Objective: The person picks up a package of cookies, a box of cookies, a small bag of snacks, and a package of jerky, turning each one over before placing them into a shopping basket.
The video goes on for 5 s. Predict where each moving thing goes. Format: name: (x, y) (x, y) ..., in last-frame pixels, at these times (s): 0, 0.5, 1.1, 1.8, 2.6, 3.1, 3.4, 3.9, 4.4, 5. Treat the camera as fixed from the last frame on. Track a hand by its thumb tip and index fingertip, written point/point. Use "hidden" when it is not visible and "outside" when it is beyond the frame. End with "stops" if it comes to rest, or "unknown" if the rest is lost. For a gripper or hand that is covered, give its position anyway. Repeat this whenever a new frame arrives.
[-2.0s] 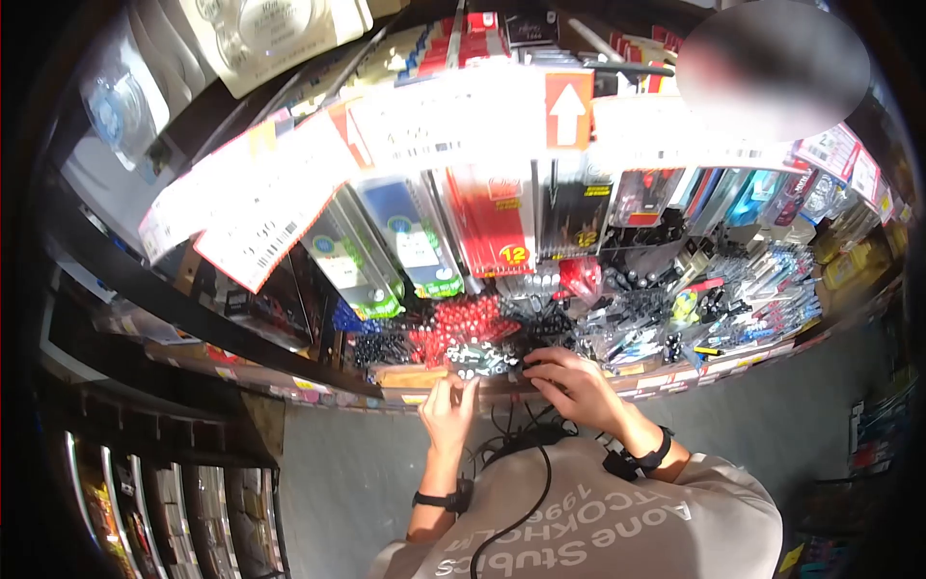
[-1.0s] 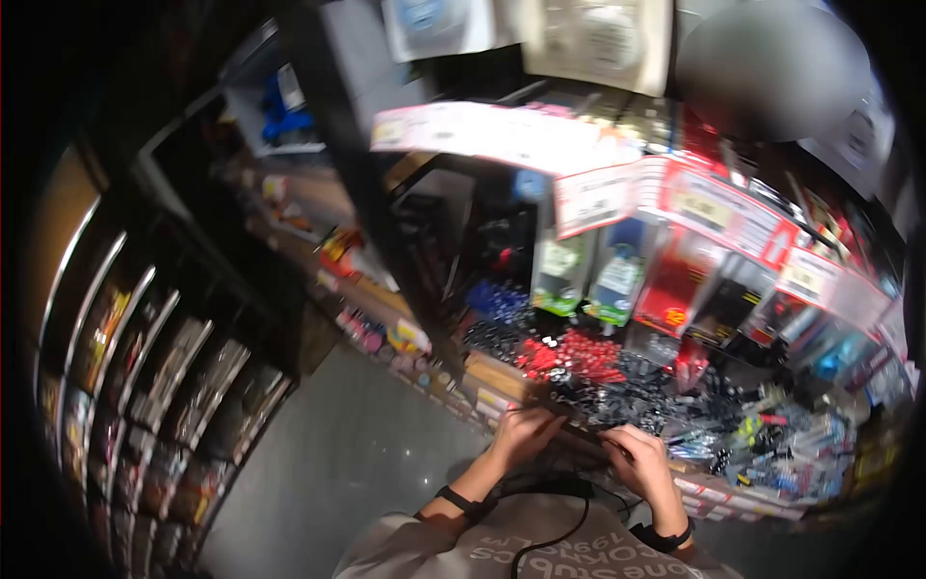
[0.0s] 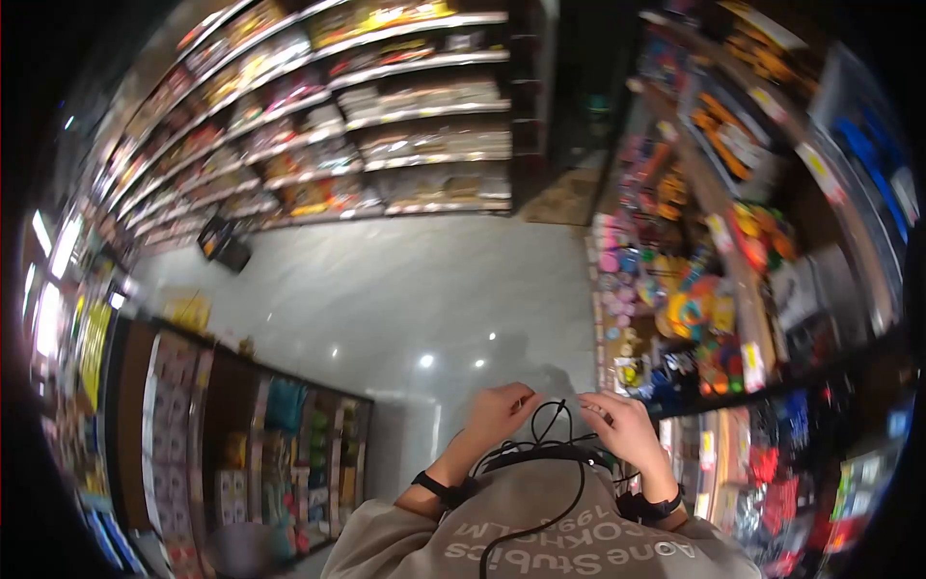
left hand: (541, 397)/(531, 399) (396, 355)/(395, 362) (347, 254)/(347, 260) (244, 225)/(246, 229) (160, 191)/(160, 192) (134, 178)/(130, 179) (123, 193)/(118, 194) (114, 204)/(110, 205) (114, 205)/(112, 206) (138, 240)/(138, 242)
right hand: (587, 414)/(585, 398) (428, 323)/(421, 319) (361, 208)/(356, 209) (261, 185)/(260, 187) (202, 136)/(200, 137) (169, 126)/(165, 126) (156, 145)/(151, 145) (142, 162)/(138, 162) (138, 168)/(136, 167) (188, 225)/(189, 227)

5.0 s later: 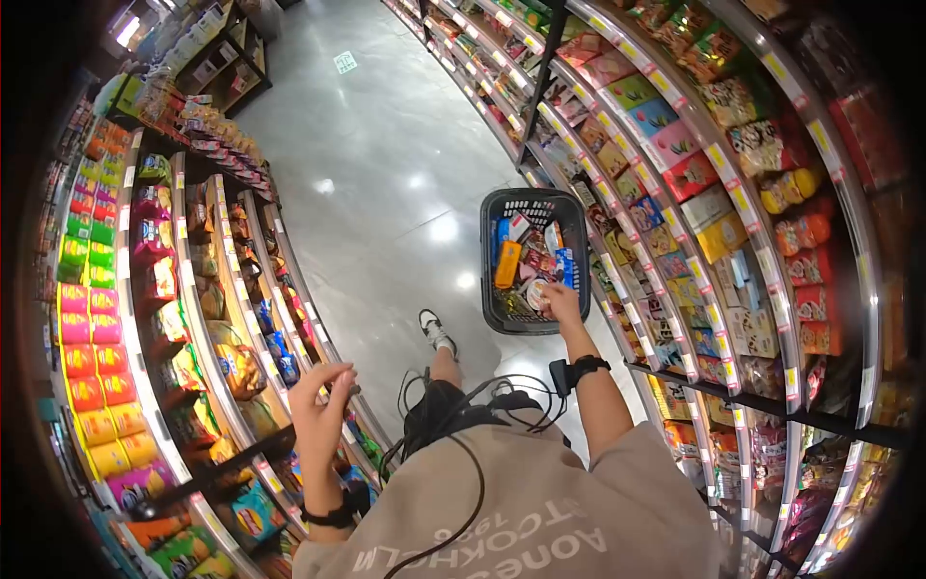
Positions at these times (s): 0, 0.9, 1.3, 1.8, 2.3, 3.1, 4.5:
orange package of sachima cookies: (508, 263) (510, 249) (517, 245) (495, 132) (346, 6) outside outside
left hand: (348, 376)/(346, 371) (335, 195)/(333, 201) (362, 163)/(365, 166) (348, 69)/(351, 76) (324, 19)/outside (323, 3)/outside outside
right hand: (543, 287)/(540, 289) (508, 257)/(526, 259) (510, 251)/(526, 253) (495, 132)/(510, 124) (359, 29)/(370, 16) (457, 66)/(468, 64) outside

